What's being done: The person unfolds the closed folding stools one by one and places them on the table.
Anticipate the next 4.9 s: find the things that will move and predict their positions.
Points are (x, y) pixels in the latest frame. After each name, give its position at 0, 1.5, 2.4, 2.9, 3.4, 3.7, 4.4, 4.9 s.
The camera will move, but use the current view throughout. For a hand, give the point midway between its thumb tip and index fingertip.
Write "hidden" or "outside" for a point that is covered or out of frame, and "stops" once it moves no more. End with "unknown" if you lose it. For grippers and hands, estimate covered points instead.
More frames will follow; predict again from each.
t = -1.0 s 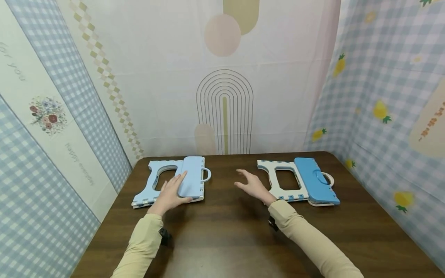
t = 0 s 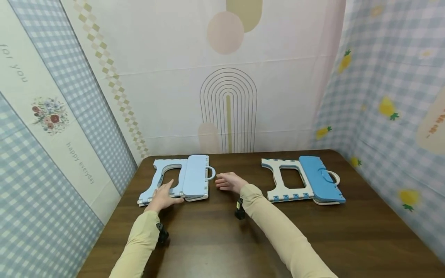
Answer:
light blue and white folding stool: (182, 177) (186, 181) (187, 176) (193, 167) (198, 160) (201, 162) (203, 165) (196, 171)
left hand: (180, 189) (180, 196) (184, 191) (190, 185) (196, 179) (202, 177) (208, 181) (202, 188)
right hand: (220, 176) (217, 178) (219, 167) (222, 153) (219, 135) (217, 128) (209, 128) (204, 133)

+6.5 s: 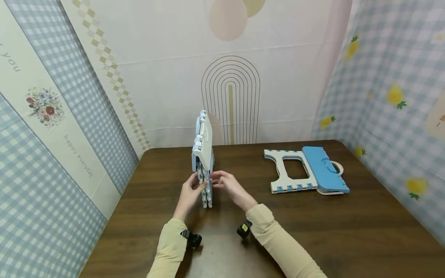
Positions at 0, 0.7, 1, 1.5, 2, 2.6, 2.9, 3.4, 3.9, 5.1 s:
left hand: (207, 176) (209, 182) (209, 182) (209, 181) (207, 182) (200, 183) (197, 182) (194, 182) (192, 182) (169, 154)
right hand: (217, 177) (209, 186) (209, 186) (215, 185) (219, 185) (222, 185) (222, 184) (225, 183) (226, 183) (237, 150)

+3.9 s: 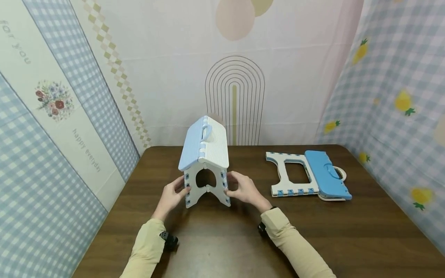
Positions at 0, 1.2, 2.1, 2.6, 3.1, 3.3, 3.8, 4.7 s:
light blue and white folding stool: (205, 161) (206, 163) (206, 163) (200, 165) (198, 166) (197, 167) (198, 167) (202, 163)
left hand: (191, 182) (169, 153) (201, 131) (197, 136) stops
right hand: (226, 185) (238, 152) (208, 125) (204, 131) (202, 134) (202, 135) (201, 137) (236, 144)

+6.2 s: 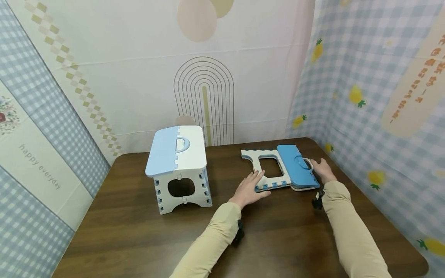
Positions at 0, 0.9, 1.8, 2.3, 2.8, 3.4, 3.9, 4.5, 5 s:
bright blue and white folding stool: (284, 168) (284, 168) (286, 167) (281, 160) (274, 153) (270, 150) stops
left hand: (269, 181) (274, 185) (272, 182) (266, 179) (266, 174) (270, 173) (274, 175) (279, 177) (278, 178)
right hand: (319, 158) (318, 162) (315, 162) (311, 146) (304, 130) (291, 117) (282, 115) stops

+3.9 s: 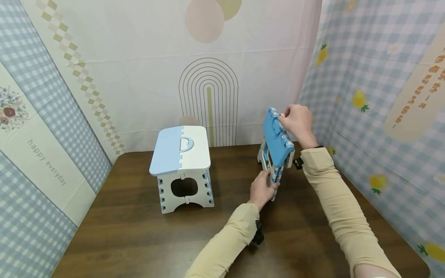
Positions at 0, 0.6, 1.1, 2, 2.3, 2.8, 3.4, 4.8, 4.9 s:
right hand: (286, 117) (285, 117) (284, 118) (300, 155) (286, 172) (283, 172) (287, 170) (297, 170) (297, 170)

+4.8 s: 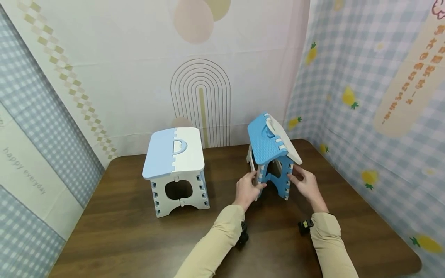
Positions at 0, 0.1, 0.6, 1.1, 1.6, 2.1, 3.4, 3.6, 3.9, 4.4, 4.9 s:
left hand: (264, 178) (264, 178) (262, 178) (260, 178) (258, 178) (257, 177) (253, 130) (262, 130) (269, 131) (269, 134) unknown
right hand: (291, 168) (291, 168) (291, 168) (292, 168) (292, 168) (292, 167) (285, 119) (279, 119) (274, 127) (274, 132) (275, 134)

